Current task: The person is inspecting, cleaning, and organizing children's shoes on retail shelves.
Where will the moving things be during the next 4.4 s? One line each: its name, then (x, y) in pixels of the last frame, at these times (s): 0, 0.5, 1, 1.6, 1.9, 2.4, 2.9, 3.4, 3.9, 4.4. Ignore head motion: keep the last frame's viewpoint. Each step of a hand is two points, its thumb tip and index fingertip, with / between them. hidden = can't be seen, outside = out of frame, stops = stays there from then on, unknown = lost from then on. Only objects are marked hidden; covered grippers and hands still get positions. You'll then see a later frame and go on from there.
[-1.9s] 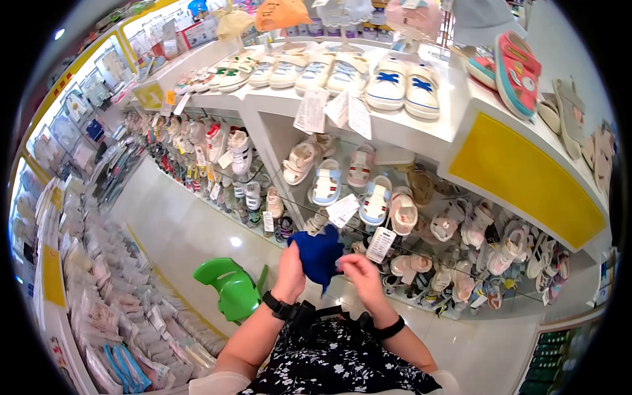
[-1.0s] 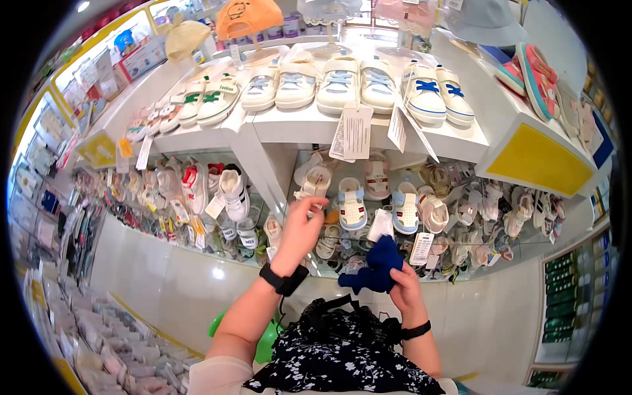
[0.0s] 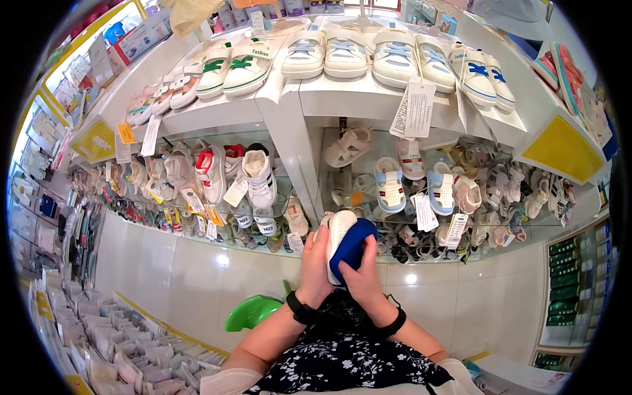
dark blue cloth: (354, 247) (373, 241) (355, 234) (338, 251) (351, 254) (379, 271) (445, 270) (443, 271) (409, 215) (412, 210)
cream toddler sandal: (338, 242) (347, 244) (341, 264) (321, 237) (331, 242) (340, 204) (346, 191) (350, 186) (325, 249) (321, 261)
cream toddler sandal with orange tag: (348, 147) (348, 147) (348, 147) (348, 147) (348, 147) (348, 147) (348, 147) (340, 166) (330, 192) (330, 204)
light blue and cream sandal: (390, 186) (390, 186) (390, 186) (390, 186) (390, 186) (390, 186) (390, 186) (390, 186) (401, 162) hidden
left hand: (321, 227)/(336, 221) (326, 222)/(336, 225) (341, 242)/(338, 249) (307, 225)/(314, 225) (322, 232)/(328, 232) (344, 208)/(332, 204) (359, 148)/(358, 137) (356, 145)/(354, 140) (338, 206)/(333, 195) (336, 225)/(331, 220)
right hand: (337, 264)/(355, 234) (384, 224)/(378, 217) (359, 230)/(360, 223) (336, 253)/(348, 232) (355, 243)/(346, 234) (361, 273)/(372, 269) (428, 266)/(436, 269) (447, 248)/(444, 242) (410, 178)/(416, 173) (409, 161)/(417, 138)

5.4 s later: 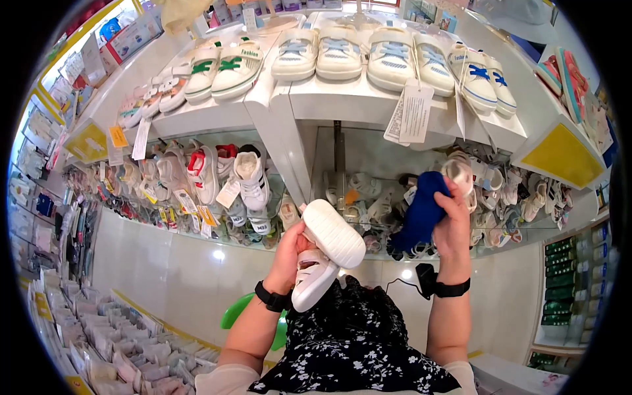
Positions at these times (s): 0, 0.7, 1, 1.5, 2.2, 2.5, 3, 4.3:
dark blue cloth: (423, 212) (324, 244) (358, 241) (332, 270) (354, 269) (378, 274) (357, 274) (374, 258)
cream toddler sandal: (312, 281) (297, 302) (275, 299) (294, 314) (311, 324) (303, 310) (315, 309) (320, 316)
cream toddler sandal with orange tag: (333, 233) (305, 251) (299, 255) (313, 264) (326, 269) (322, 260) (319, 257) (343, 264)
left hand: (301, 222)/(325, 219) (289, 249)/(305, 239) (256, 241)/(282, 240) (297, 256)/(306, 248) (317, 263)/(324, 253) (295, 251)/(313, 245) (295, 251)/(318, 248) (350, 287)/(345, 264)
right hand: (438, 194)/(440, 177) (327, 249)/(336, 232) (378, 234)/(373, 215) (326, 283)/(327, 264) (346, 272)/(358, 267) (395, 264)/(385, 249) (354, 268)/(356, 254) (383, 244)/(380, 233)

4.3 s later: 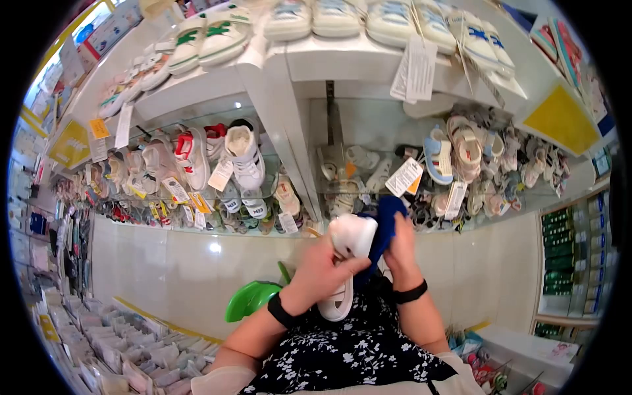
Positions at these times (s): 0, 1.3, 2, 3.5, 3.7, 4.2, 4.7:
dark blue cloth: (383, 229) (368, 249) (372, 253) (450, 267) (439, 273) (434, 288) (409, 258)
cream toddler sandal: (337, 296) hidden (329, 295) (408, 324) (401, 321) (384, 312) (366, 303)
cream toddler sandal with orange tag: (353, 237) (342, 226) (367, 216) (412, 262) (400, 272) (394, 285) (353, 252)
left hand: (367, 260)/(358, 235) (347, 262)/(352, 258) (345, 267)/(346, 248) (418, 284)/(421, 271) (407, 299)/(416, 289) (411, 306)/(422, 292) (344, 254)/(351, 247)
right hand: (392, 213)/(387, 203) (368, 242)/(364, 228) (380, 232)/(379, 204) (462, 247)/(445, 241) (443, 254)/(430, 250) (432, 291)/(414, 268) (432, 229)/(415, 230)

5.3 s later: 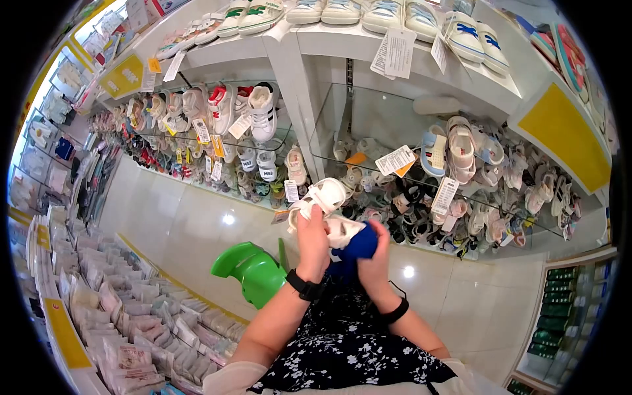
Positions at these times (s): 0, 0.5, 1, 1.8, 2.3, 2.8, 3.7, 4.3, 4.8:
dark blue cloth: (357, 250) (377, 245) (383, 250) (321, 201) (299, 198) (343, 143) (339, 131) (352, 169) (384, 219)
cream toddler sandal: (342, 232) (359, 248) (363, 240) (319, 167) (282, 180) (256, 186) (256, 184) (279, 186) (323, 166)
cream toddler sandal with orange tag: (317, 202) (317, 213) (332, 206) (303, 166) (288, 167) (267, 177) (268, 179) (317, 174) (355, 160)
left hand: (314, 205)/(317, 199) (342, 233)/(333, 216) (333, 222)/(335, 206) (289, 170)/(293, 159) (263, 165)/(277, 158) (238, 174)/(250, 166) (237, 165)/(247, 156) (281, 152)/(294, 154) (345, 138)/(350, 142)
right hand: (355, 246)/(371, 219) (382, 237)/(383, 226) (389, 236)/(389, 211) (320, 200)/(344, 172) (303, 186)/(293, 181) (367, 107)/(378, 86) (336, 120)/(330, 104) (366, 183)/(359, 165) (393, 186)/(388, 197)

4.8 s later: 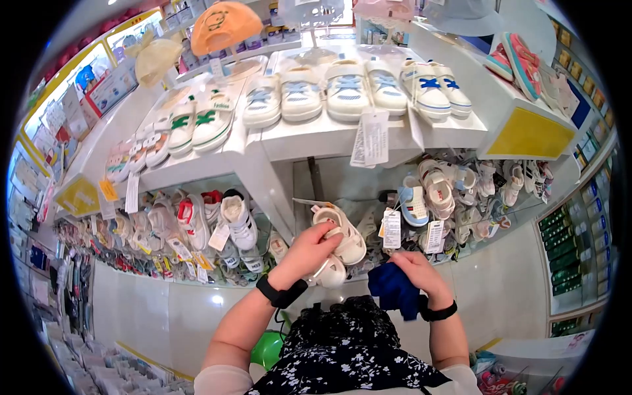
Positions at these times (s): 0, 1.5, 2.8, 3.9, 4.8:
dark blue cloth: (394, 287) (379, 241) (348, 234) (406, 233) (391, 273)
cream toddler sandal: (329, 271) (360, 210) (315, 195) (308, 197) (308, 197)
cream toddler sandal with orange tag: (340, 233) (316, 177) (324, 175) stops
light blue and cream sandal: (413, 201) (413, 201) (413, 201) (407, 191) (368, 219)
left hand: (338, 235)/(341, 234) (317, 198)/(306, 175) (301, 229)/(301, 207) (366, 248)/(366, 242) (351, 226)/(361, 218)
right hand: (392, 258)/(390, 266) (371, 217)/(378, 208) (326, 205)/(327, 195) (412, 201)/(417, 183) (386, 245)/(378, 230)

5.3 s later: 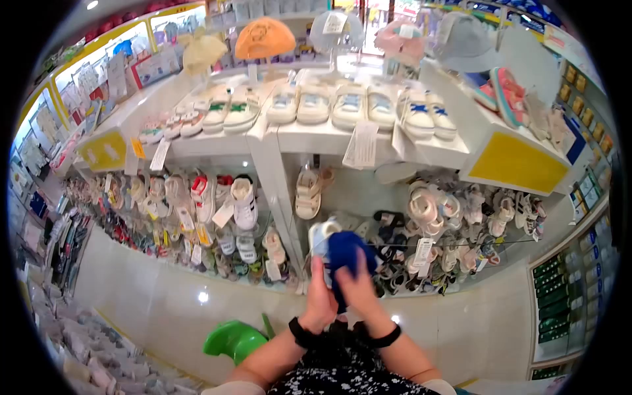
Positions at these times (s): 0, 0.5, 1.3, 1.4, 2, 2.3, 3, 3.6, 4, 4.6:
dark blue cloth: (351, 257) (312, 312) (308, 312) (337, 299) (392, 289) (420, 288) (434, 289) (425, 281) (457, 254) (471, 249)
light blue and cream sandal: (447, 205) (447, 205) (447, 205) (447, 205) (447, 205) (447, 205) (447, 205) (447, 205) (447, 205) (477, 199)
light blue and cream sandal: (323, 242) (300, 274) (288, 285) (301, 296) (367, 293) (372, 289) (408, 300) (408, 280) (385, 227) (379, 220)
left hand: (313, 258)/(328, 247) (285, 289)/(304, 283) (273, 297)/(297, 289) (279, 295)/(304, 288) (362, 301)/(358, 292) (367, 306)/(359, 289) (393, 290)/(410, 297) (398, 271)/(406, 275) (376, 220)/(381, 227) (373, 221)/(354, 218)
right hand: (342, 269)/(343, 248) (318, 323)/(316, 312) (323, 318)/(319, 300) (345, 301)/(345, 284) (401, 276)/(389, 270) (437, 272)/(420, 263) (444, 276)/(423, 271) (429, 260)/(426, 264) (452, 231)/(458, 213) (480, 216)/(484, 212)

